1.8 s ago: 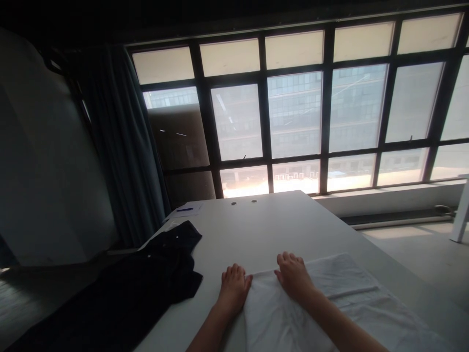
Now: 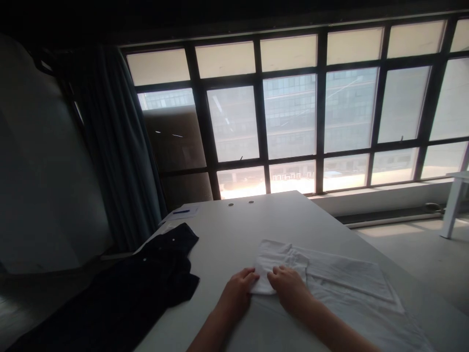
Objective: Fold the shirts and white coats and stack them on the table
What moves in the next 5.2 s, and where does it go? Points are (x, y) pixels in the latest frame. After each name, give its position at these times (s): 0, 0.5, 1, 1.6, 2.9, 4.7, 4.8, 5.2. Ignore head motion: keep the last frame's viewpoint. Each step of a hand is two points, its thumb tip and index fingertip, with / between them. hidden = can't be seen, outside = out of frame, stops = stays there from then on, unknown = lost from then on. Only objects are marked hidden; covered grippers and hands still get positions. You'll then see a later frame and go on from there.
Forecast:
white shirt: (322, 288) (320, 291) (318, 291) (311, 295) (300, 303) (275, 299) (275, 299) (278, 296)
left hand: (244, 295)/(259, 278) (246, 308)/(263, 281) (272, 308)/(272, 281) (261, 298)/(259, 300) (240, 275)/(240, 279) (272, 312)/(265, 278) (273, 314)/(265, 278) (274, 325)/(266, 280)
right hand: (282, 290)/(272, 287) (285, 295)/(276, 295) (280, 303)/(277, 301) (265, 319)/(256, 288) unknown

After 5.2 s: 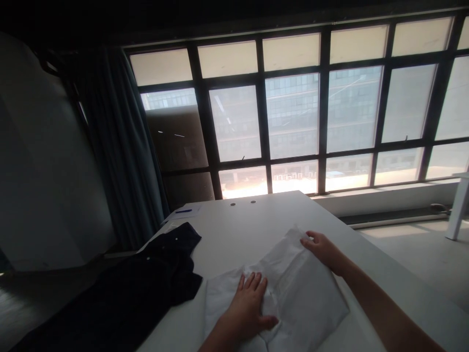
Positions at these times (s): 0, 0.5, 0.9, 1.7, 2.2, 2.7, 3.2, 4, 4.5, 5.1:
white shirt: (282, 296) (287, 296) (287, 297) (289, 295) (295, 306) (279, 308) (277, 313) (277, 317) (279, 317) (273, 317)
left hand: (278, 326)/(269, 280) (291, 336)/(274, 278) (286, 309)/(283, 283) (254, 285)/(255, 273) (264, 309)/(260, 285) (250, 273)/(248, 281) (247, 282)/(244, 285) (244, 279)/(243, 281) (242, 278)/(242, 281) (239, 281)/(245, 273)
right hand: (301, 239)/(297, 239) (293, 244)/(292, 244) (292, 238)/(293, 241) (296, 233)/(296, 236) (284, 251)/(284, 248) (250, 333)/(248, 322) (282, 263)/(282, 268) (283, 268)/(290, 276) (285, 264)/(285, 268) (262, 293)/(260, 272)

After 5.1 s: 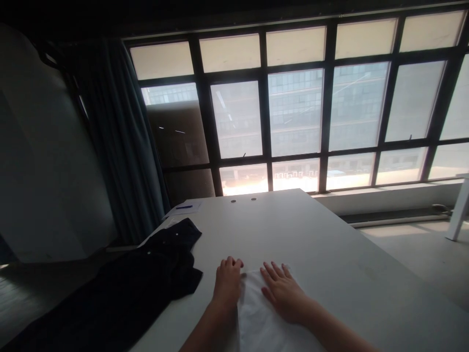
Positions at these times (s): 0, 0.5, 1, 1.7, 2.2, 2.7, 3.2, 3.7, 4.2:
white shirt: (273, 313) (279, 309) (255, 269) (251, 263) (252, 263) (253, 262) (255, 264) (266, 295) (267, 289)
left hand: (239, 276)/(245, 269) (279, 351)/(273, 296) (254, 274)/(251, 263) (262, 296)/(271, 278) (267, 305)/(274, 280) (271, 310)/(275, 283) (273, 297)/(262, 270) (283, 322)/(266, 287) (275, 304)/(268, 273)
right hand: (262, 289)/(260, 269) (285, 259)/(283, 250) (292, 251)/(288, 250) (291, 269)/(282, 264) (295, 270)/(279, 265) (285, 266)/(282, 269) (270, 280)/(266, 261) (272, 296)/(273, 298) (273, 273)/(272, 257)

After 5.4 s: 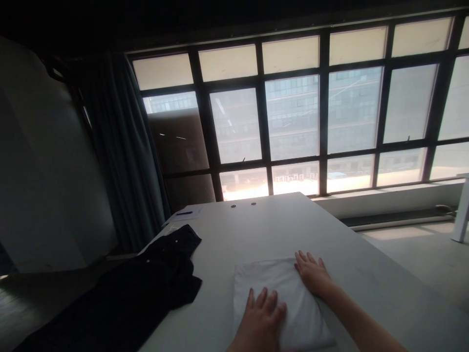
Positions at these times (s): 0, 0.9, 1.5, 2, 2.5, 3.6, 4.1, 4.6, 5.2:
white shirt: (278, 301) (269, 273) (271, 293) (283, 310) (271, 303) (284, 281) (316, 244) (324, 235) (326, 228)
left hand: (287, 335)/(285, 300) (233, 288)/(242, 285) (223, 247)/(228, 252) (266, 293)/(260, 273) (278, 307)/(267, 277) (243, 277)/(244, 262) (250, 283)/(253, 270) (254, 293)/(260, 279) (255, 293)/(261, 277)
right hand: (299, 266)/(296, 254) (304, 296)/(294, 289) (298, 232)/(297, 239) (286, 272)/(288, 258) (271, 287)/(267, 270) (263, 296)/(264, 274) (307, 259)/(311, 252) (312, 252)/(315, 243) (313, 243)/(317, 240)

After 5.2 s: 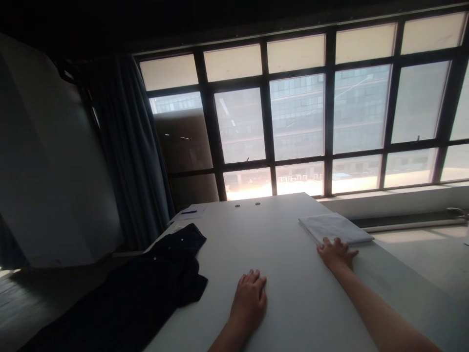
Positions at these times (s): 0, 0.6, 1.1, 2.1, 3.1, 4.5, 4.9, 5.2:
dark navy polo shirt: (130, 295) (130, 295) (130, 295) (132, 293) (206, 300) (265, 297) stops
left hand: (262, 293)/(268, 278) (262, 293)/(268, 278) (264, 292)/(268, 277) (196, 284)/(193, 279) (247, 309)/(247, 277) (245, 300)/(244, 293) (208, 276)/(212, 274) (197, 276)/(206, 272)
right hand: (321, 244)/(325, 241) (319, 246)/(323, 236) (296, 272)/(298, 258) (276, 288)/(270, 276) (308, 250)/(305, 249) (272, 306)/(268, 288) (281, 333)/(265, 284) (292, 289)/(283, 260)

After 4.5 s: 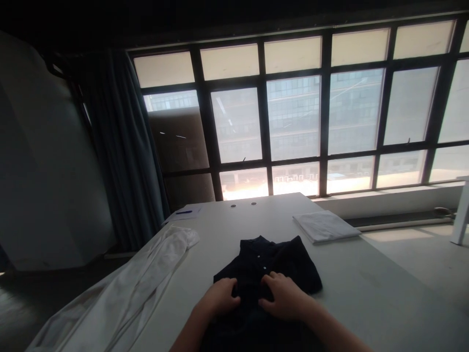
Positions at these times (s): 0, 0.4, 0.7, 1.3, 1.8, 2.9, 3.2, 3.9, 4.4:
dark navy polo shirt: (256, 298) (258, 299) (257, 298) (255, 292) (250, 281) (271, 291) (278, 301) (277, 309) (278, 312)
left hand: (238, 301)/(237, 293) (201, 278)/(205, 275) (190, 277)/(199, 273) (219, 291)/(221, 271) (196, 304)/(210, 274) (233, 304)/(229, 282) (240, 304)/(234, 281) (245, 303)/(236, 300) (226, 275)/(222, 269)
right hand: (264, 306)/(261, 289) (273, 333)/(259, 284) (285, 289)/(276, 260) outside/(247, 349) (296, 287)/(291, 289) unknown

